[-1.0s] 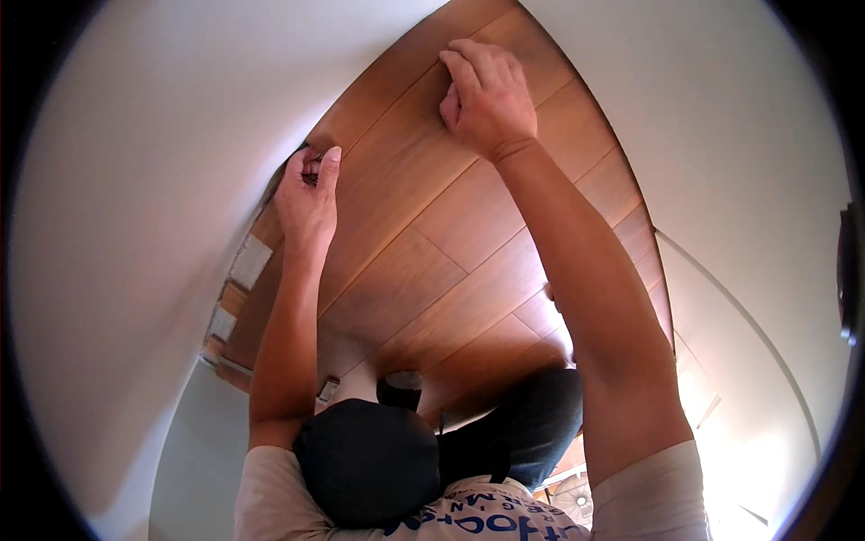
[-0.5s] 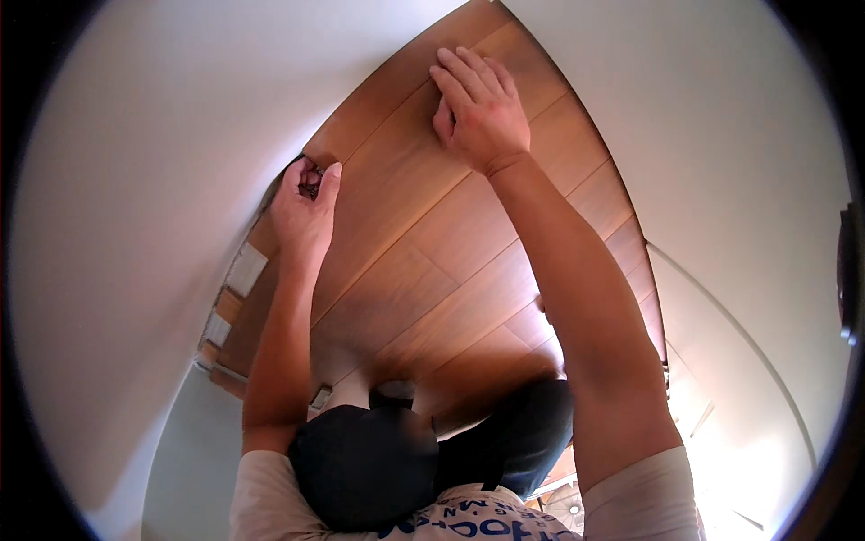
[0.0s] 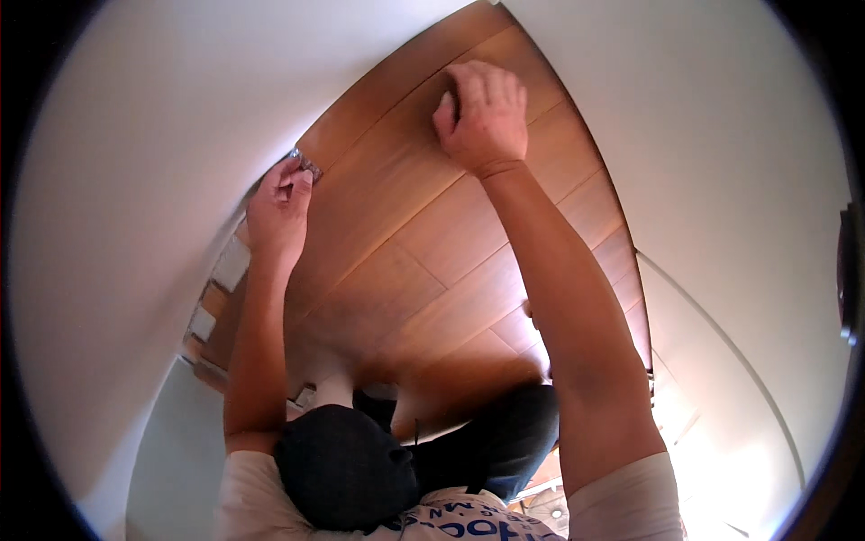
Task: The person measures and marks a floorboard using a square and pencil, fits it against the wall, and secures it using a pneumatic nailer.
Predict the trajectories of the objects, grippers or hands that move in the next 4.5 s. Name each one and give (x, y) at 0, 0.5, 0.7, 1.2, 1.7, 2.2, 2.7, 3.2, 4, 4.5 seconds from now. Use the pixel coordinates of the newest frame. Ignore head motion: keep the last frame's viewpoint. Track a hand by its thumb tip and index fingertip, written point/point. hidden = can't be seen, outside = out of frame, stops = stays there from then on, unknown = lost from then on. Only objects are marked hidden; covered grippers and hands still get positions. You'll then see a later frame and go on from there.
red pencil: hidden hidden hidden (519, 222) (519, 222) (519, 222) (519, 222) (548, 106) (518, 56) (517, 59)
left hand: (307, 169)/(299, 161) (323, 182)/(310, 155) (397, 168)/(373, 118) (423, 174)/(395, 119) (415, 172)/(398, 122) (412, 174)/(397, 125) stops
right hand: (450, 95)/(450, 65) (464, 88)/(462, 61) (448, 90)/(442, 55) (449, 93)/(440, 61) (453, 98)/(439, 75) (461, 99)/(479, 62) (509, 175)/(525, 132) (539, 134)/(545, 118) (517, 57)/(509, 51) (516, 58)/(508, 53)

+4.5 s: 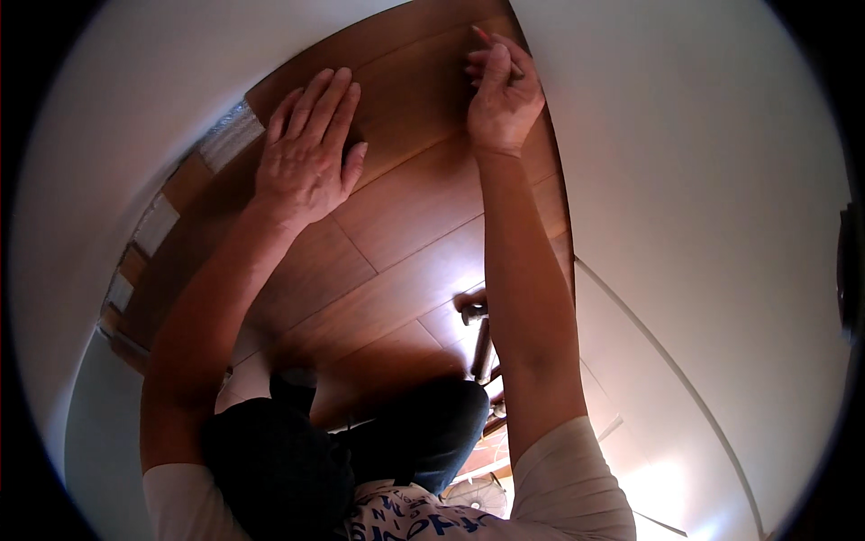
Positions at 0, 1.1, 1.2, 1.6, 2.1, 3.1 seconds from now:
narrow brown floorboard: (365, 38) (365, 38) (365, 38) (365, 38) (372, 42) (289, 195)
red pencil: (495, 47) (502, 130) (504, 126) (500, 128) (494, 132) (490, 132)
left hand: (356, 140)/(353, 84) (360, 137)/(357, 84) (355, 145)/(364, 103) (238, 141)/(243, 121) (277, 103)/(271, 114) (199, 259)/(203, 247)
right hand: (497, 44)/(488, 39) (479, 160)/(477, 136) (480, 158)/(475, 134) (482, 160)/(478, 138) (477, 160)/(475, 139) (471, 164)/(473, 139)

